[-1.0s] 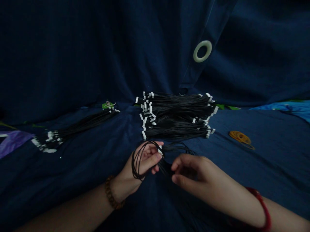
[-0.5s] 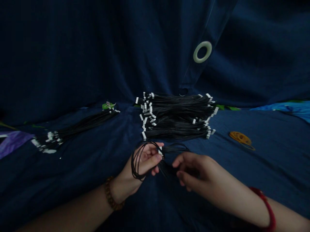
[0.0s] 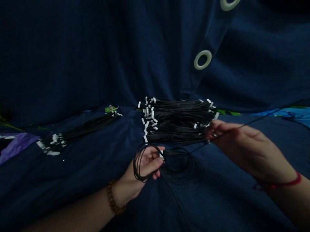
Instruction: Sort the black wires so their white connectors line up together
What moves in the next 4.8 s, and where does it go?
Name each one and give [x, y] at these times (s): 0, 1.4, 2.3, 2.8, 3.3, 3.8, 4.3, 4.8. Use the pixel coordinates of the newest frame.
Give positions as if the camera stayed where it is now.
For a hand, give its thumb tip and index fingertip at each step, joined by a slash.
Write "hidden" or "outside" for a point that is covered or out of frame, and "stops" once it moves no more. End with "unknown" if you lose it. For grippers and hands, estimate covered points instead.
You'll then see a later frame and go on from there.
looped black wire bundle with white connector: [164, 161] [165, 169] [165, 169] [167, 168] [168, 170] [169, 169] [163, 161] [164, 161]
left hand: [165, 158]/[163, 149] [167, 171]/[166, 159] [168, 169]/[168, 158] [170, 171]/[171, 160] [171, 175]/[173, 164] [172, 173]/[174, 163] [164, 159]/[163, 149] [164, 157]/[163, 148]
right hand: [231, 129]/[223, 128] [205, 182]/[197, 187] [201, 180]/[192, 187] [190, 176]/[185, 182] [187, 178]/[184, 183] [185, 176]/[180, 179] [177, 187]/[171, 195] [177, 194]/[168, 197]

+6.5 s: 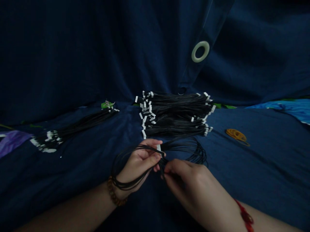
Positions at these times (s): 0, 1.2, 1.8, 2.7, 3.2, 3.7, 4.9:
looped black wire bundle with white connector: [161, 156] [162, 155] [163, 158] [163, 163] [165, 166] [165, 166] [160, 151]
left hand: [163, 155]/[161, 147] [163, 151]/[161, 142] [165, 159]/[163, 147] [165, 166]/[163, 152] [168, 166]/[166, 155] [170, 168]/[169, 156] [161, 150]/[160, 141]
right hand: [170, 175]/[166, 180] [224, 167]/[222, 170] [190, 167]/[185, 170] [194, 172]/[194, 184] [200, 172]/[198, 190] [192, 174]/[180, 176] [188, 160]/[180, 162]

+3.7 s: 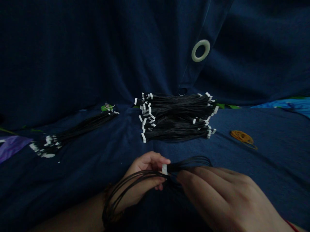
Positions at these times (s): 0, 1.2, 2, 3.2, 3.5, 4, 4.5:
looped black wire bundle with white connector: [164, 175] [159, 158] [163, 171] [166, 173] [164, 169] [160, 162] [162, 162]
left hand: [169, 177]/[169, 162] [160, 156]/[160, 145] [165, 171]/[163, 159] [165, 172]/[167, 163] [169, 173]/[169, 158] [161, 161]/[160, 146] [162, 165]/[160, 151]
right hand: [193, 187]/[180, 186] [188, 168]/[180, 170] [197, 182]/[193, 190] [191, 178]/[183, 182] [188, 174]/[181, 177] [191, 209]/[186, 222] [176, 182]/[169, 185]

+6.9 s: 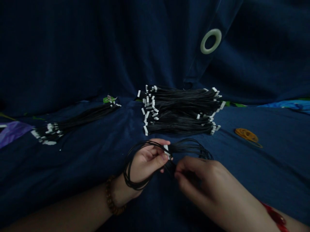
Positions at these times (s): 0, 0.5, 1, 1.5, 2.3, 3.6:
looped black wire bundle with white connector: [168, 156] [167, 153] [168, 154] [169, 165] [173, 169] [165, 153]
left hand: [172, 155]/[170, 144] [166, 149]/[163, 139] [168, 151]/[166, 141] [174, 168]/[171, 153] [173, 168]/[174, 156] [164, 149]/[162, 139]
right hand: [181, 177]/[177, 183] [262, 131]/[252, 142] [234, 166]/[232, 168] [210, 182]/[196, 186] [222, 191]/[189, 181] [184, 183]/[180, 187]

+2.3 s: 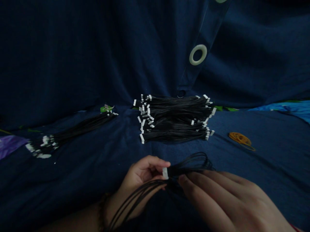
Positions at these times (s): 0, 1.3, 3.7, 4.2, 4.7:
looped black wire bundle with white connector: [167, 179] [160, 162] [172, 186] [173, 187] [176, 186]
left hand: [168, 178]/[168, 165] [159, 158]/[157, 148] [169, 185]/[172, 177] [169, 188]/[174, 180] [172, 188]/[178, 176]
right hand: [208, 200]/[182, 190] [180, 192]/[176, 197] unknown

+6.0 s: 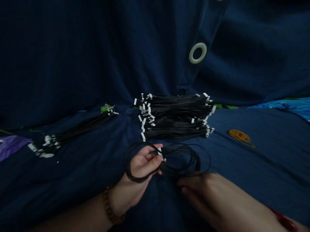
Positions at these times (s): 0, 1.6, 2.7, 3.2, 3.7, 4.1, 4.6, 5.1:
looped black wire bundle with white connector: [164, 160] [171, 182] [171, 182] [176, 184] [176, 184] [172, 173] [158, 156] [162, 168]
left hand: [165, 156]/[162, 146] [168, 177]/[168, 169] [167, 181]/[166, 169] [170, 190]/[170, 178] [175, 184]/[175, 169] [173, 175]/[173, 159] [158, 151]/[155, 140] [161, 159]/[160, 146]

